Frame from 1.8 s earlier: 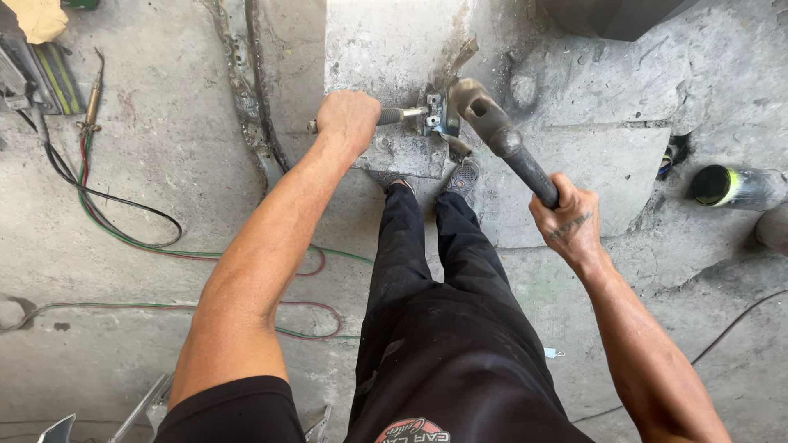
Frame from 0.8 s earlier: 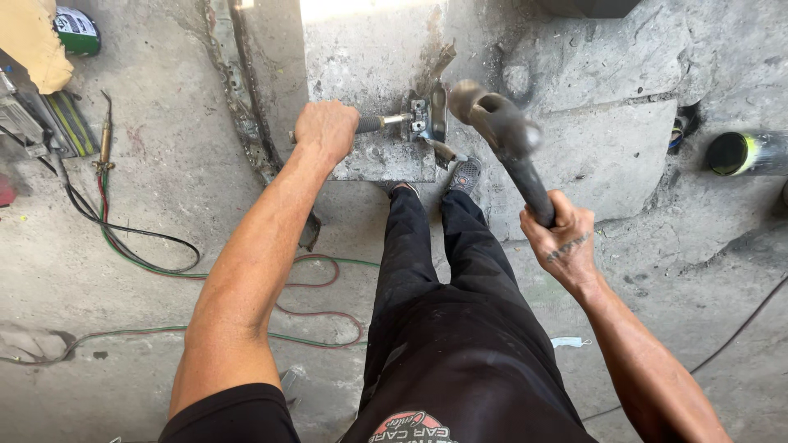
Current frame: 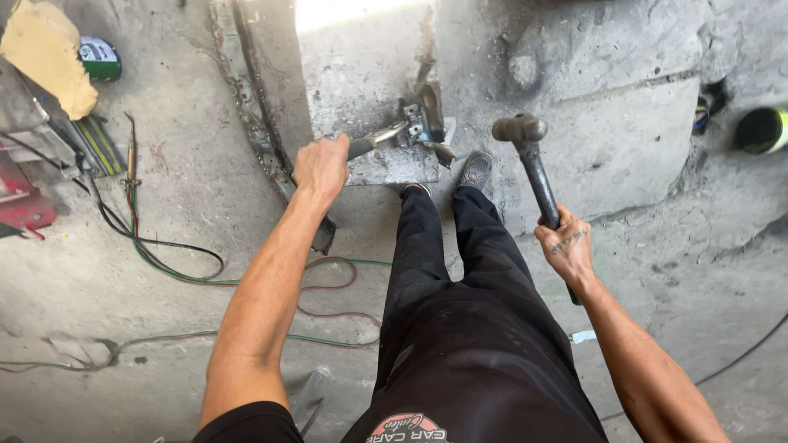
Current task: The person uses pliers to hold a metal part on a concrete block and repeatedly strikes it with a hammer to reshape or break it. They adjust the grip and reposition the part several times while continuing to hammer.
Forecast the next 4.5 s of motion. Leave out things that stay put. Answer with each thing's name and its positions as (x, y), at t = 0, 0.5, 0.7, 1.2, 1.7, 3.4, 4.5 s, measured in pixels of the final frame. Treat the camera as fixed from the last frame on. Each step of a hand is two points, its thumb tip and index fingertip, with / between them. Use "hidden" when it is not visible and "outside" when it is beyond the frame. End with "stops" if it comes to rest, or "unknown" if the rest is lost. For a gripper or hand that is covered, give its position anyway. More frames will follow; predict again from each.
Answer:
ball-peen hammer: (540, 191) (529, 228) (525, 228) (518, 228) (503, 233) (556, 252) (573, 266)
locking pliers with yellow grip: (366, 144) (360, 157) (368, 161) (386, 170) (398, 168) (382, 176) (367, 170)
rusty metal bracket: (425, 117) (417, 116) (416, 114) (420, 111) (424, 107) (417, 103) (396, 109)
left hand: (336, 157)/(339, 152) (350, 178)/(342, 163) (361, 183)/(351, 171) (384, 198)/(369, 185) (396, 199)/(384, 187) unknown
right hand: (542, 227)/(545, 223) (540, 268)/(542, 265) (538, 269)/(539, 267) (534, 270)/(535, 269) (523, 272)/(522, 269) (555, 276)/(559, 277) (567, 285)/(569, 287)

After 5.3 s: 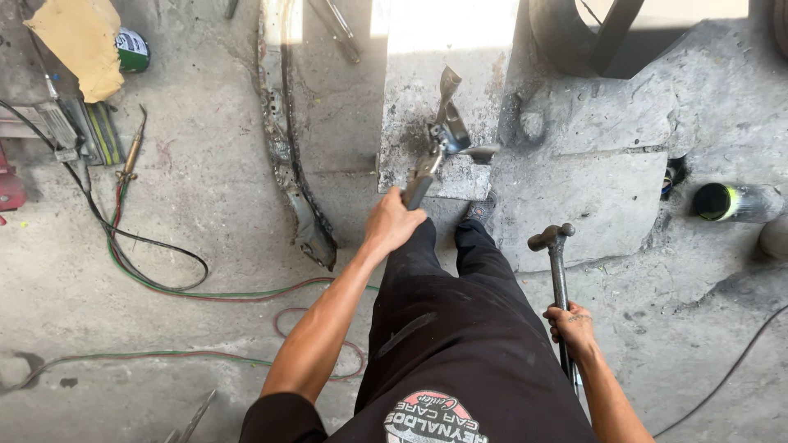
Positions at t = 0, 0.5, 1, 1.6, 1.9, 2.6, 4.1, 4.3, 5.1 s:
ball-peen hammer: (560, 293) (545, 281) (512, 244) (499, 210) (500, 211) (511, 164) hidden hidden (479, 126)
locking pliers with yellow grip: (424, 178) (319, 167) (348, 181) (349, 177) (364, 140) (406, 115) hidden hidden (405, 122)
rusty metal bracket: (451, 126) (356, 116) (378, 133) (379, 129) (393, 82) (404, 46) hidden hidden (411, 47)
bent steel pry bar: (337, 20) (337, 20) (337, 20) (337, 20) (337, 20) (337, 20) (338, 16) (336, 18) (279, 153)
left hand: (419, 213)/(403, 198) (324, 200)/(300, 188) (359, 208)/(330, 201) (351, 203)/(329, 197) (364, 168)/(345, 160) (423, 139)/(404, 132) (357, 38)/(347, 43) (354, 41)/(346, 47) (285, 200)/(280, 202)
right hand: (546, 312)/(550, 310) (535, 302)/(537, 302) (510, 274)/(514, 269) (497, 231)/(499, 231) (496, 231)/(499, 234) (504, 190)/(504, 190) unknown

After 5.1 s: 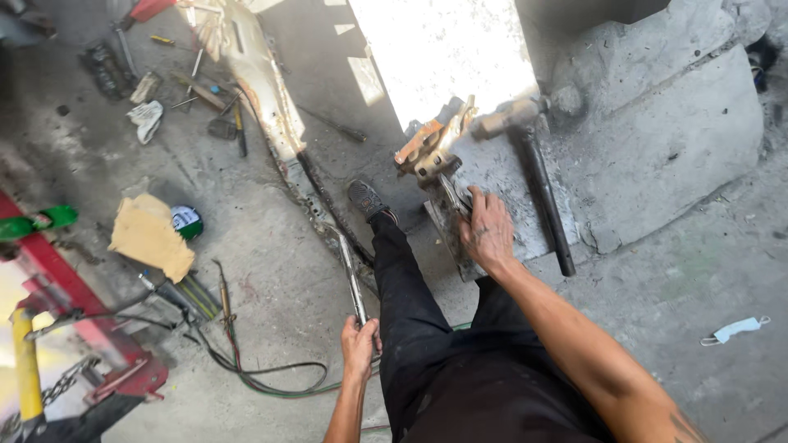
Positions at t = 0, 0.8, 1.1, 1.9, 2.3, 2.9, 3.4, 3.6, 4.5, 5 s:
locking pliers with yellow grip: (456, 203) (470, 217) (470, 217) (448, 215) (443, 213) (451, 216) (460, 218) stops
bent steel pry bar: (355, 288) (434, 283) (539, 238) (605, 228) (567, 216) (524, 200) stops
left hand: (376, 319)/(371, 322) (459, 325)/(444, 318) (509, 292)/(503, 282) (464, 225)/(443, 215) (471, 226)/(449, 227) (476, 227)/(455, 225) (484, 219)/(474, 216) (486, 229)/(483, 225) (485, 223)/(485, 222) (485, 222)/(483, 224)
right hand: (462, 219)/(473, 187) (471, 270)/(470, 250) (535, 267)/(535, 256) (618, 264)/(613, 253) (573, 241)/(574, 234) (528, 232)/(534, 209) (493, 258)/(491, 265) (496, 258)/(493, 268) (499, 258)/(496, 274) (497, 256)/(493, 276)

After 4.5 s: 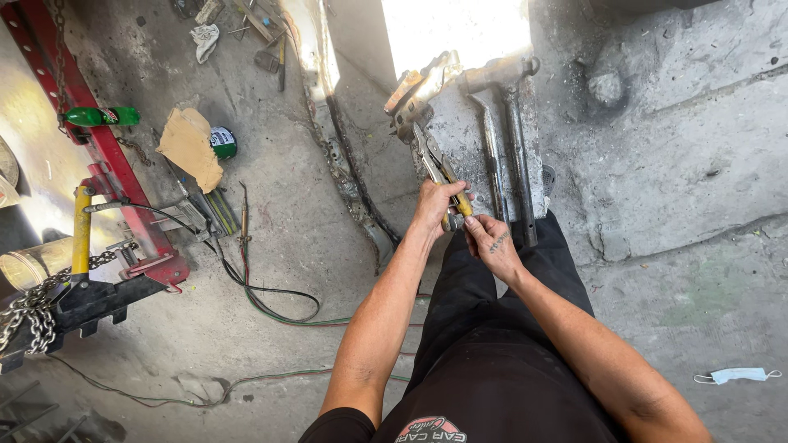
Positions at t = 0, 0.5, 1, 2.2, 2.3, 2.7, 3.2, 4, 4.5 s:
ball-peen hammer: (518, 145) (518, 145) (518, 145) (565, 117) (559, 119) (563, 117) (560, 110) (561, 101) (546, 108)
locking pliers with yellow grip: (437, 170) (437, 173) (427, 167) (417, 169) stops
bent steel pry bar: (492, 165) (492, 165) (492, 165) (492, 165) (501, 165) (495, 153) (544, 148) (563, 137) (550, 139)
left hand: (463, 181)/(465, 182) (461, 179)/(461, 182) (459, 175)/(450, 179) (490, 208)/(480, 204) (517, 217)/(501, 208) (522, 203)/(499, 194) (572, 231)/(567, 220) (683, 338)/(682, 338) (755, 394)/(725, 374)
right hand: (468, 217)/(463, 232) (467, 216)/(460, 233) (519, 214)/(535, 197) (572, 156)/(583, 148) (564, 156)/(574, 156) (575, 164)/(569, 154) (585, 164)/(567, 151) (607, 149)/(591, 134) (586, 155)/(569, 137)

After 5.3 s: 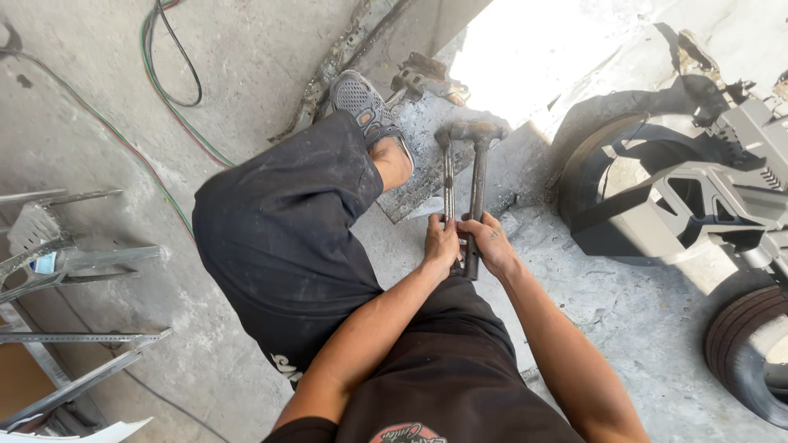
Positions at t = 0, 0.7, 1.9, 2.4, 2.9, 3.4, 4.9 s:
ball-peen hammer: (478, 187) (492, 196) (526, 153) (527, 119) (522, 120) (516, 124) (538, 126)
bent steel pry bar: (448, 194) (445, 162) (457, 159) (460, 160) (457, 160) (460, 156) (448, 166)
left hand: (454, 215)/(453, 218) (441, 187)/(456, 192) (456, 179)/(467, 201) (454, 190)/(458, 210) (449, 192)/(455, 210) (454, 186)/(461, 211) (438, 201)/(440, 221)
right hand: (465, 223)/(464, 220) (486, 220)/(482, 220) (524, 195)/(529, 194) (532, 166)/(534, 163) (530, 168)/(532, 166) (527, 162)/(531, 164) (539, 183)/(541, 178)

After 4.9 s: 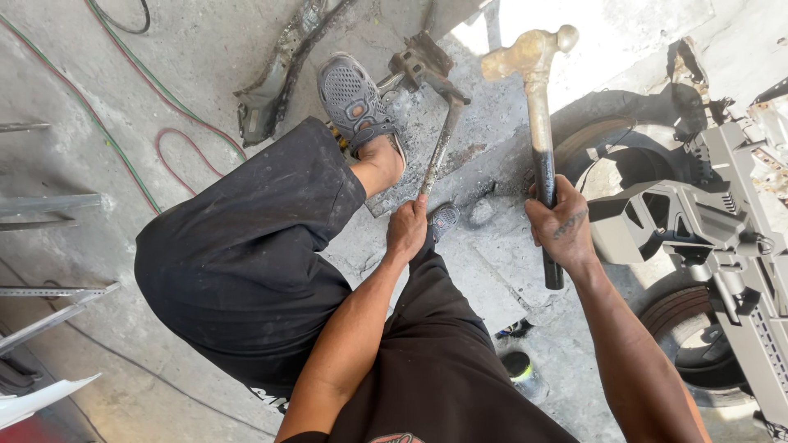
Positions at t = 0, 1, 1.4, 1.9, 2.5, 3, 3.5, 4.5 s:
ball-peen hammer: (542, 141) (532, 186) (515, 190) (637, 141) (524, 174) (474, 126) (462, 127) (444, 122)
bent steel pry bar: (437, 158) (441, 175) (424, 168) (420, 160) (417, 164) (423, 153) (431, 177) (382, 171)
left hand: (423, 195)/(422, 213) (423, 212)/(416, 228) (413, 204)/(409, 221) (409, 193)/(407, 210) (407, 199)/(407, 212) (411, 192)/(410, 206) (420, 209)/(419, 227) (380, 223)/(365, 240)
right hand: (532, 202)/(535, 197) (518, 231)/(522, 230) (505, 236)/(508, 235) (557, 187)/(570, 186) (515, 224)/(521, 228) (489, 184)/(493, 181) (478, 176)/(484, 173) (459, 167)/(460, 164)

